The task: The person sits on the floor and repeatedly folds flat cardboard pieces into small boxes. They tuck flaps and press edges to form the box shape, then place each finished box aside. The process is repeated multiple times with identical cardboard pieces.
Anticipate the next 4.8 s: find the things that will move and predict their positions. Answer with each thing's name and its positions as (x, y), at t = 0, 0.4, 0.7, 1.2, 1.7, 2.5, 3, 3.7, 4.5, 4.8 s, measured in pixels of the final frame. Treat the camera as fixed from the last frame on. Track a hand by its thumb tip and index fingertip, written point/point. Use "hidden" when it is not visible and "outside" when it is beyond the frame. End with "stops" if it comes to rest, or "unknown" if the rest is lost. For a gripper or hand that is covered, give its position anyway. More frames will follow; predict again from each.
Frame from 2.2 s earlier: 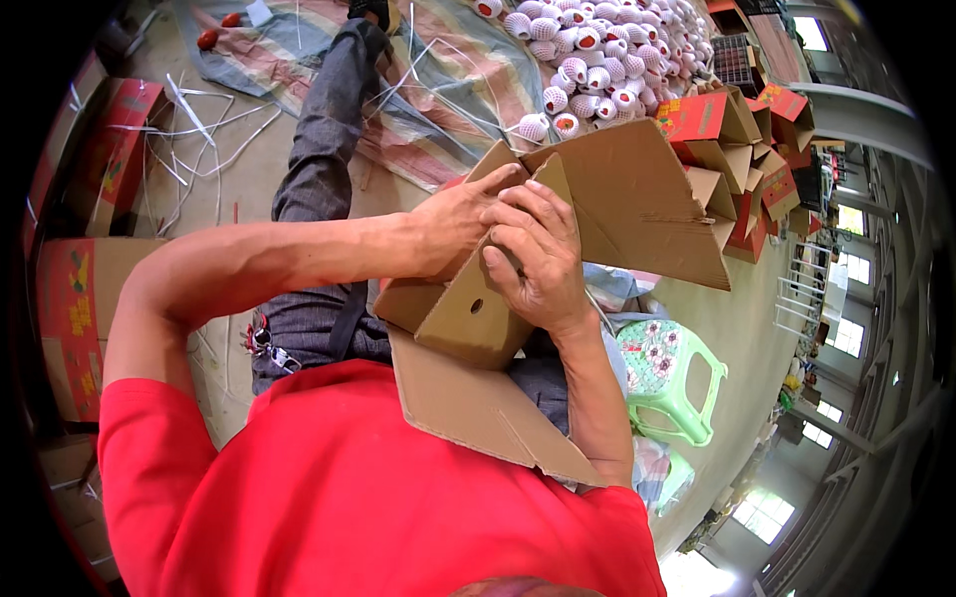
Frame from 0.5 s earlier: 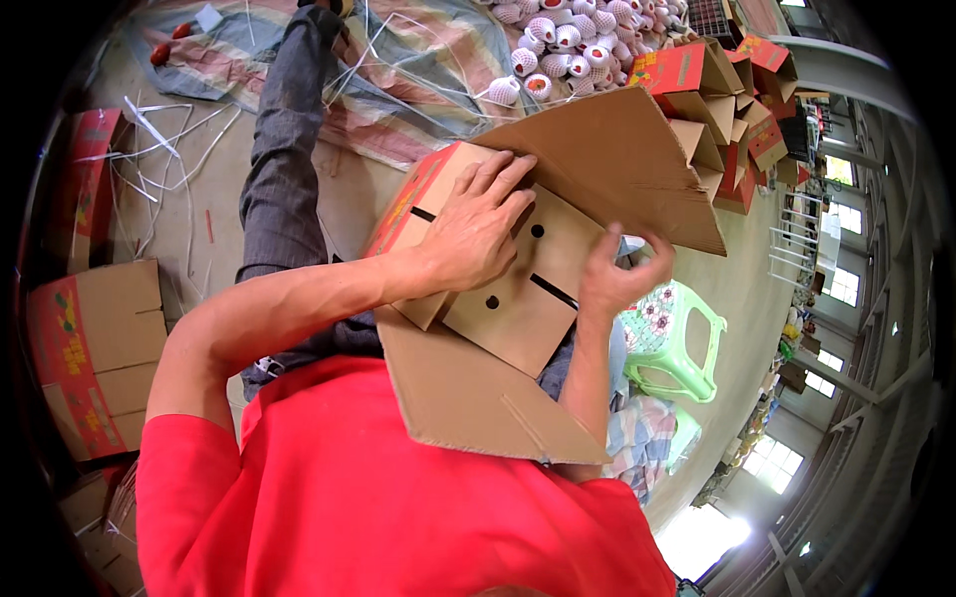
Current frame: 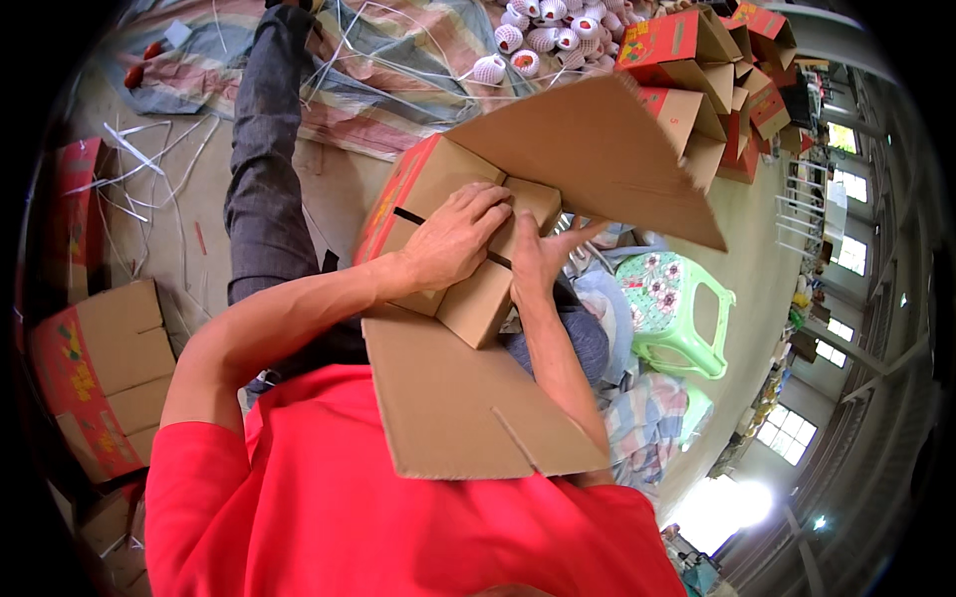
red and brown cardboard box: (471, 254) (463, 247) (464, 238) (457, 239) (471, 255) (468, 260) (452, 274) (466, 260) (468, 231) (458, 230)
left hand: (486, 243)/(504, 211) (455, 245)/(478, 214) (438, 250)/(466, 226) (418, 330)/(424, 309) (398, 246)/(437, 204) (405, 269)/(442, 236) (375, 305)/(402, 271) (367, 288)/(414, 267) (422, 213)/(419, 160) (433, 207)/(428, 151)
right hand: (530, 214)/(594, 207) (503, 243)/(522, 221) (477, 232)/(476, 213) (478, 233)/(472, 211) (478, 239)/(493, 203) (539, 284)/(554, 270) (502, 333)/(500, 324) (499, 309)/(502, 294) (505, 265)/(530, 250) (503, 257)/(504, 246)

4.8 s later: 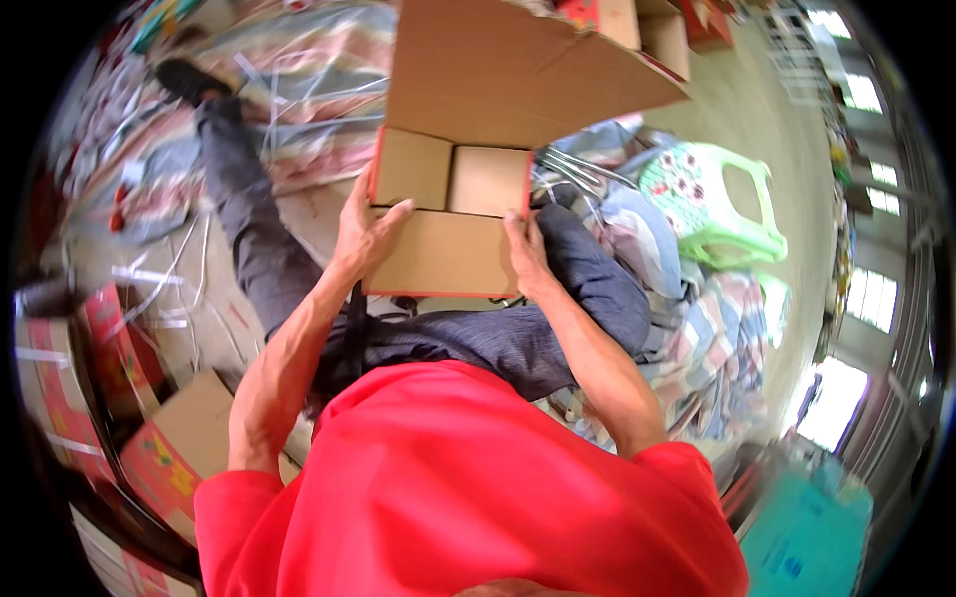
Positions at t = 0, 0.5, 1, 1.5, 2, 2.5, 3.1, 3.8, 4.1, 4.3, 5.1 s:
red and brown cardboard box: (451, 209) (408, 205) (407, 201) (428, 219) (409, 195) (399, 198) (392, 195) (373, 205) (372, 203) (372, 208) (391, 240)
left hand: (411, 201)/(384, 154) (363, 203)/(331, 162) (309, 37)/(377, 54) (365, 254)/(379, 213) (357, 153)/(366, 122) (355, 149)/(352, 123) (346, 155)/(343, 130) (339, 171)/(336, 145) (331, 177)/(325, 150) (315, 154)/(297, 115) (375, 196)/(373, 164)
right hand: (509, 215)/(509, 203) (471, 210)/(475, 189) (466, 211)/(476, 184) (489, 228)/(491, 208) (456, 218)/(459, 201) (453, 213)/(462, 190) (463, 197)/(478, 159) (481, 122)/(504, 59) (437, 135)/(427, 103) (445, 145)/(438, 108) (460, 201)/(451, 154)

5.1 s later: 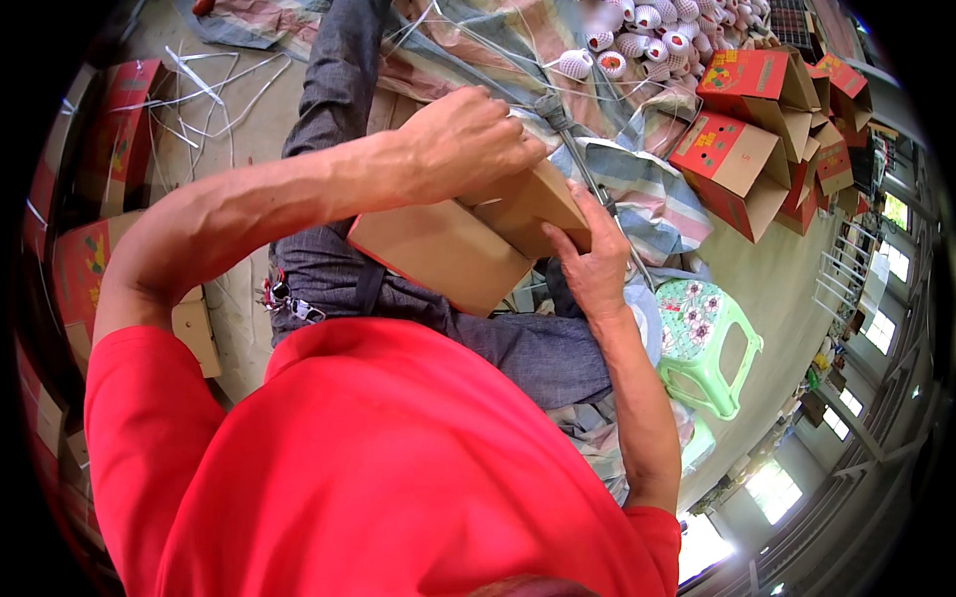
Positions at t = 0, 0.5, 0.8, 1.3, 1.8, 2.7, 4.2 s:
red and brown cardboard box: (471, 216) (480, 202) (477, 198) (526, 212) (492, 136) (486, 154) hidden
left hand: (490, 171)/(511, 143) (451, 242)/(500, 168) (463, 219)/(498, 156) (463, 152)/(453, 157) (447, 241)/(458, 230) (447, 176)/(465, 150) (766, 177)/(812, 152)
right hand: (548, 227)/(573, 186) (485, 240)/(530, 193) (517, 189)/(556, 160) (604, 245)/(618, 224) (624, 216)/(621, 206) (547, 190)/(542, 194) (718, 225)/(730, 212)

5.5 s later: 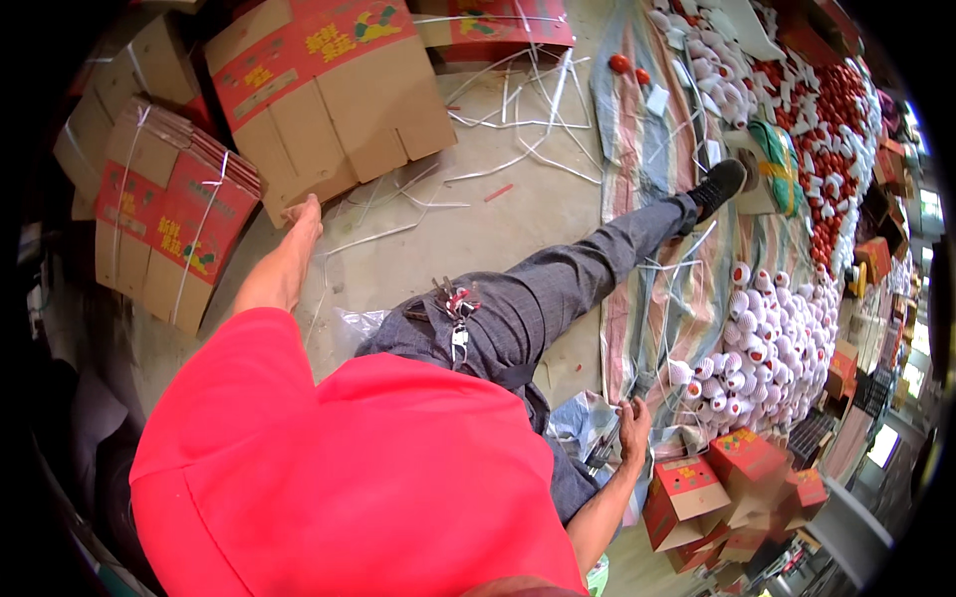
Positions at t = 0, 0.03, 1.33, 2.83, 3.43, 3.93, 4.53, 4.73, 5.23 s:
red and brown cardboard box: (329, 97) (335, 96) (334, 86) (685, 383) (649, 486) (664, 485) (672, 527) (687, 515) (665, 476)
left hand: (315, 197)/(284, 205) (316, 196)/(282, 195) (370, 155)/(383, 126) (795, 373)/(791, 364) (710, 483)/(747, 484) (678, 538)/(719, 527) (578, 544)/(609, 534) (649, 520)/(666, 490) (712, 480)/(717, 466)
right hand: (624, 402)/(633, 396) (623, 402)/(631, 396) (596, 426)/(603, 421) (800, 449)/(813, 444) (767, 501)/(782, 483) (758, 500)/(775, 491) (728, 544)/(739, 526) (728, 563)/(737, 531) (692, 492)/(691, 480)

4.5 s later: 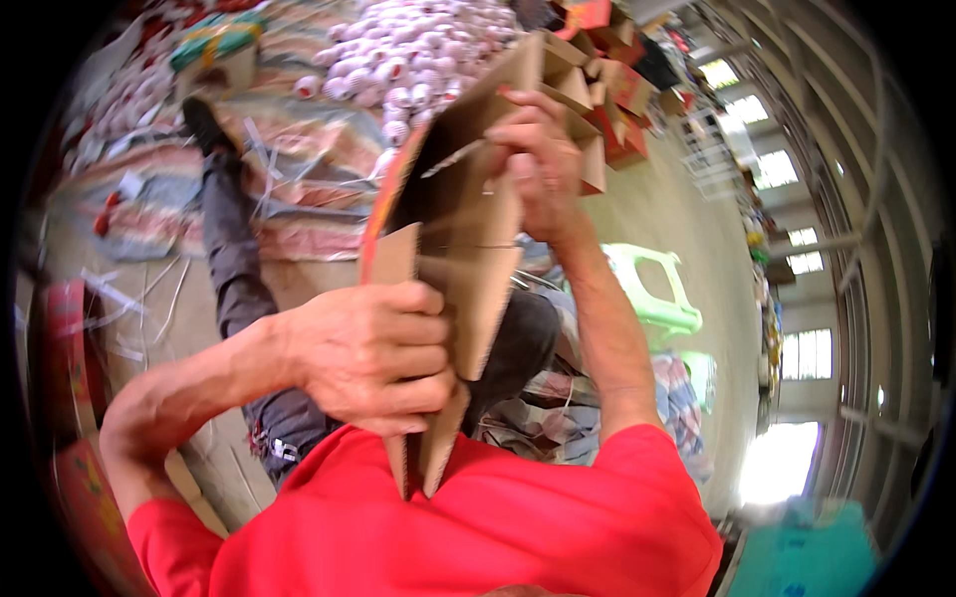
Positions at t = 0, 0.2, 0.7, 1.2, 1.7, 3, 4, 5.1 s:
red and brown cardboard box: (456, 254) (431, 235) (394, 255) (409, 264) (401, 287) (392, 282) (391, 282) (383, 278)
left hand: (426, 414)/(415, 375) (372, 340)/(350, 302) (372, 209)/(361, 199) (425, 194)/(413, 191) (392, 187)/(378, 178) (399, 278)/(397, 270) (415, 274)/(400, 225) (333, 274)/(309, 227)
right hand: (516, 152)/(493, 132) (555, 147)/(518, 128) (441, 203)/(432, 200) (433, 266)/(415, 246) (432, 298)/(406, 273) (410, 258)/(392, 242) (418, 255)/(415, 220) (413, 276)/(439, 239)

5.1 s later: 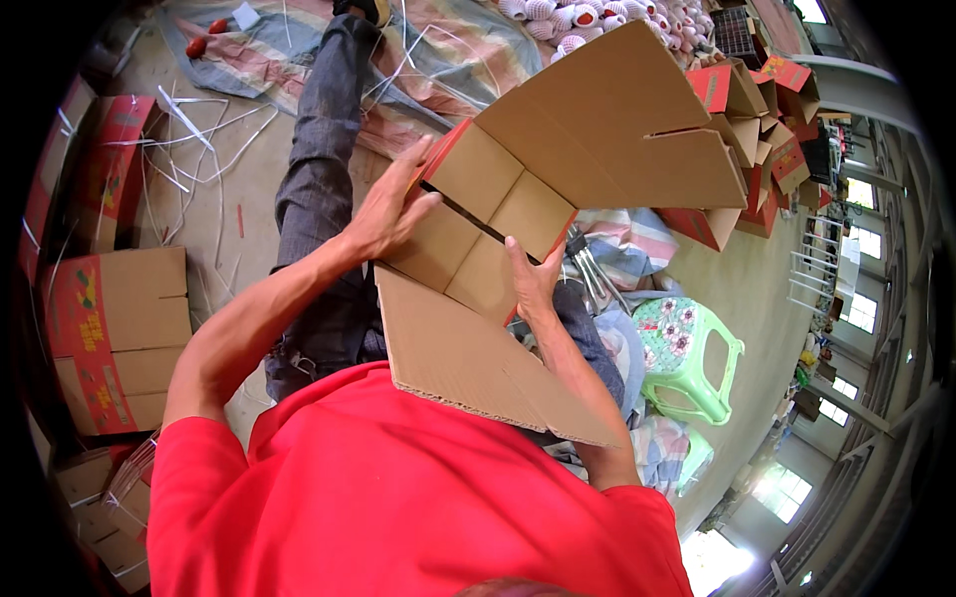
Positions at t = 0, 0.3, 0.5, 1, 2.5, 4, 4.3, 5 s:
red and brown cardboard box: (481, 231) (475, 228) (496, 229) (515, 216) (465, 271) (471, 250) (473, 243) (498, 258)
left hand: (430, 205)/(427, 141) (354, 299)/(380, 310) (399, 234)/(461, 249) (484, 187)/(536, 186) (375, 325)/(426, 294) (443, 241)/(440, 206) (442, 225)/(431, 164) (470, 250)/(499, 205)
right hand: (512, 242)/(556, 217) (511, 241)/(548, 219) (517, 240)/(550, 219) (511, 230)/(541, 211) (507, 319)/(508, 305) (516, 309)/(536, 287) (507, 276)/(551, 266) (495, 291)/(524, 265)

